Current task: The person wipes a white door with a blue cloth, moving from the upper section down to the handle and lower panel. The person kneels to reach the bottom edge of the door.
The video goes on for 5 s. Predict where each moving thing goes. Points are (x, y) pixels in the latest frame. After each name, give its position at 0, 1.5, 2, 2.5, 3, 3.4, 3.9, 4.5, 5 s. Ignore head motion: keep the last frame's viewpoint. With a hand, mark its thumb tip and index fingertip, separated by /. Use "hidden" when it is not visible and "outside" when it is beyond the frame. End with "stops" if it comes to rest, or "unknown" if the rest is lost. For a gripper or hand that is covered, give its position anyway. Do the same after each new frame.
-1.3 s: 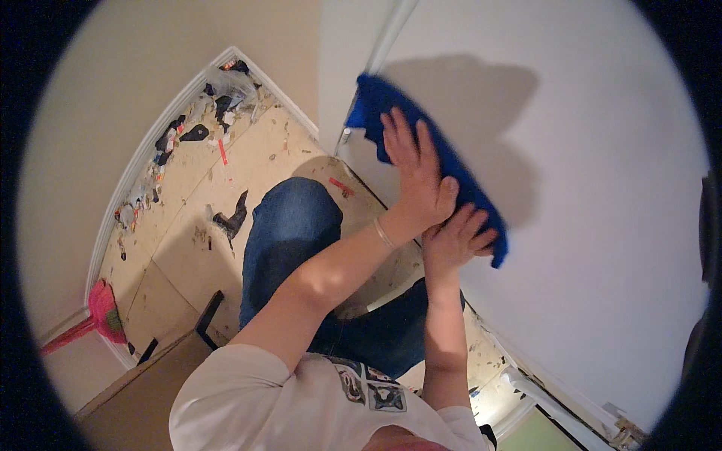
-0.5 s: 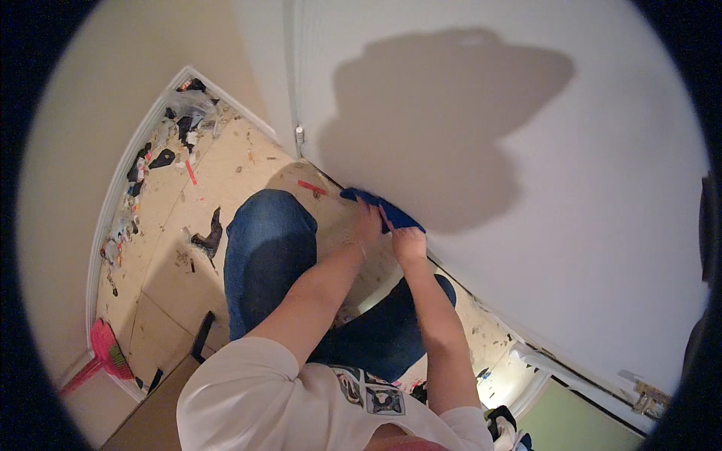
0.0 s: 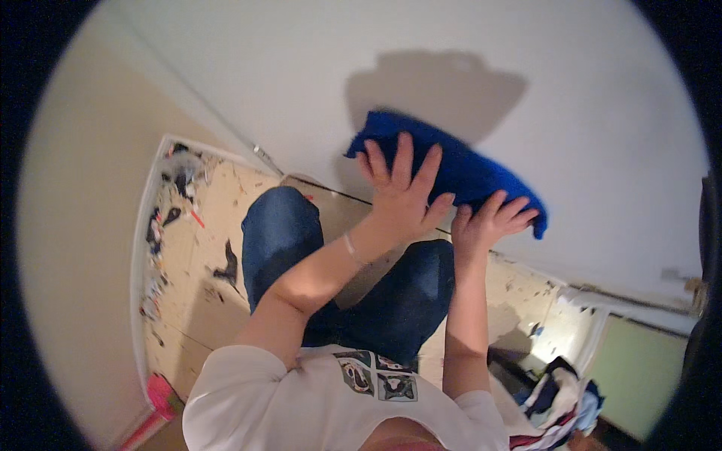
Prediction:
blue cloth: (448, 166) (424, 205) (505, 227) (411, 202) (562, 224) (548, 132) hidden (364, 84) hidden
left hand: (447, 196)/(425, 147) (396, 208)/(423, 203) (463, 227)/(493, 225) (403, 208)/(425, 208) (486, 217)/(519, 204) (451, 155)/(443, 71) unknown
right hand: (460, 202)/(492, 183) (421, 202)/(419, 208) (505, 228)/(509, 235) (414, 202)/(411, 204) (564, 217)/(583, 234) (521, 137)/(581, 128) unknown

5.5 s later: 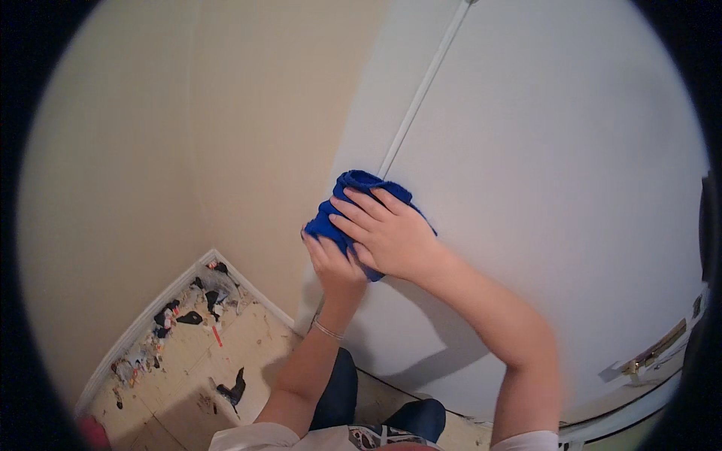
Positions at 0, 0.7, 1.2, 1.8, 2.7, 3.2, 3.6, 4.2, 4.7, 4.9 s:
blue cloth: (361, 214) (366, 171) (329, 290) (329, 297) (326, 299) (376, 201) (425, 86) (395, 71) outside outside
left hand: (359, 239)/(325, 221) (372, 203)/(337, 179) (339, 304)/(314, 294) (329, 291)/(308, 289) (322, 300)/(307, 300) (392, 176)/(337, 144) (428, 32)/outside (411, 78)/(394, 13) unknown
right hand: (360, 243)/(341, 211) (360, 184)/(344, 145) (328, 308)/(319, 285) (335, 326)/(336, 297) (326, 326)/(324, 298) (373, 288)/(401, 243) (396, 212)/(433, 161) (438, 246)/(442, 181) outside outside

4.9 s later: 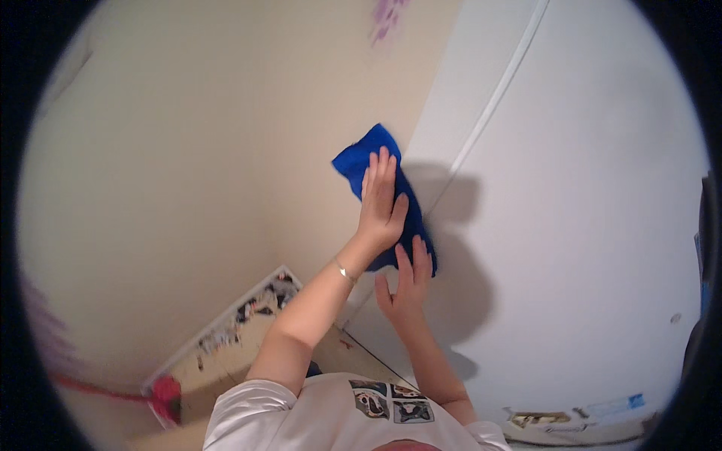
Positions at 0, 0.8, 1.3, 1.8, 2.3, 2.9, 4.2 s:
blue cloth: (389, 197) (375, 131) (411, 53) (376, 143) (358, 167) (268, 150) (375, 113)
left hand: (403, 193)/(395, 154) (406, 166)/(422, 128) (465, 56)/(480, 12) (409, 161)/(418, 130) (331, 150)/(351, 132) (267, 150)/(282, 140) (412, 165)/(429, 138)
right hand: (380, 274)/(400, 246) (368, 207)/(382, 192) (385, 207)/(398, 188) (334, 239)/(351, 220) (354, 193)/(388, 175) (320, 175)/(324, 161) (375, 195)/(389, 181)

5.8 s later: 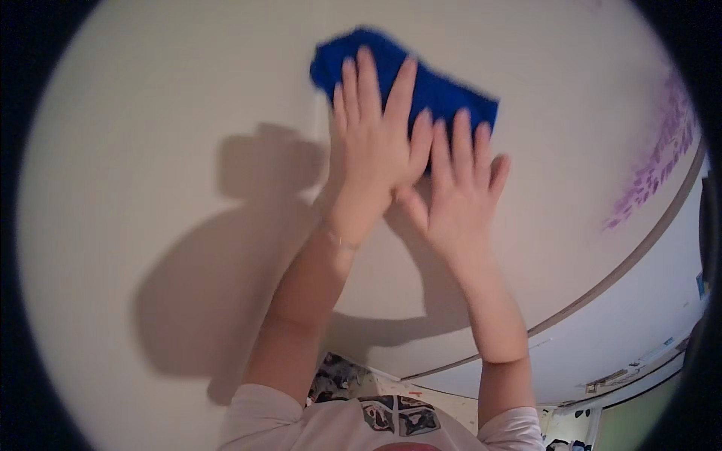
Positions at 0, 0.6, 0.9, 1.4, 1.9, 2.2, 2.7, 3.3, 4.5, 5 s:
blue cloth: (400, 92) (361, 235) (365, 216) (508, 82) (591, 132) (617, 202) (500, 303) (545, 250) (424, 294) (428, 220)
left hand: (424, 115)/(409, 62) (376, 246)/(349, 218) (393, 222)/(354, 189) (555, 84)/(523, 13) (614, 150)/(621, 84) (629, 226)/(651, 174) (505, 315)/(509, 295) (543, 278)/(559, 249) (431, 306)/(426, 286) (439, 249)/(439, 212)
right hand: (399, 186)/(439, 128) (378, 292)/(386, 258) (406, 294)/(412, 263) (473, 291)/(484, 258) (528, 293)/(559, 278) (513, 325)/(539, 308) (482, 344)/(511, 324) (525, 303)/(552, 271) (422, 324)/(432, 304) (412, 290)/(439, 250)

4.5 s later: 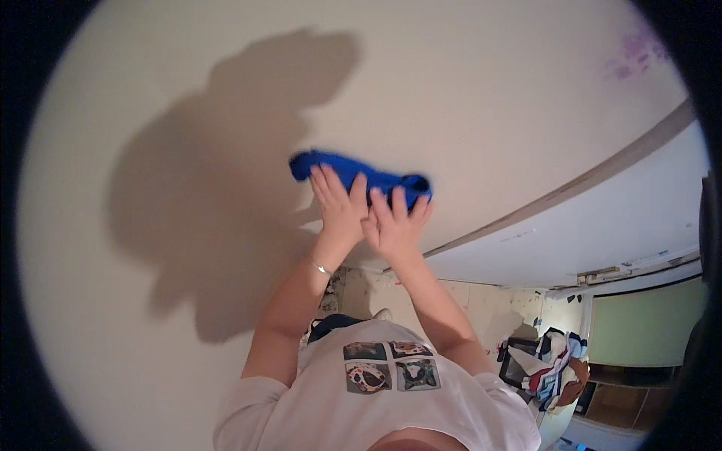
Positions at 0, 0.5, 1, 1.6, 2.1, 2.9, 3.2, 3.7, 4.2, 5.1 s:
blue cloth: (361, 180) (323, 88) (299, 194) (270, 157) (303, 213) (310, 227) (318, 212) (347, 238) (391, 199) (427, 193)
left hand: (373, 194)/(360, 171) (351, 122)/(330, 75) (313, 199)/(286, 184) (295, 165)/(246, 148) (313, 211)/(284, 211) (318, 225)/(289, 223) (337, 212)/(299, 212) (354, 253)/(341, 236) (377, 223)/(381, 200) (392, 219)/(411, 193)
right hand: (367, 217)/(372, 192) (322, 182)/(346, 122) (313, 241)/(315, 207) (286, 229)/(289, 180) (325, 250)/(323, 224) (333, 264)/(327, 242) (331, 255)/(329, 227) (348, 262)/(354, 241) (378, 228)/(414, 205) (395, 209)/(438, 196)

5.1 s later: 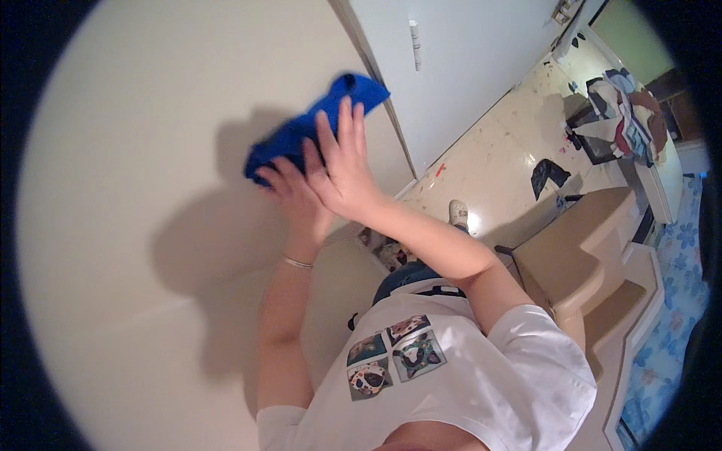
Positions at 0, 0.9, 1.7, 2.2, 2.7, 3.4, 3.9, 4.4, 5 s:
blue cloth: (316, 126) (366, 152) (322, 80) (296, 36) (384, 146) (374, 153) (188, 114) (191, 206) (183, 423)
left hand: (328, 173)/(306, 144) (358, 187)/(348, 161) (331, 114)/(302, 86) (324, 74)/(275, 38) (379, 168)/(381, 157) (372, 174)/(374, 159) (219, 140)/(175, 112) (221, 216)/(191, 225) (223, 442)/outside
right hand: (306, 175)/(321, 119) (351, 179)/(366, 154) (328, 118)/(330, 74) (330, 64)/(334, 7) (385, 162)/(407, 137) (366, 171)/(378, 155) (215, 123)/(206, 57) (210, 224)/(188, 225) (221, 423)/(194, 437)

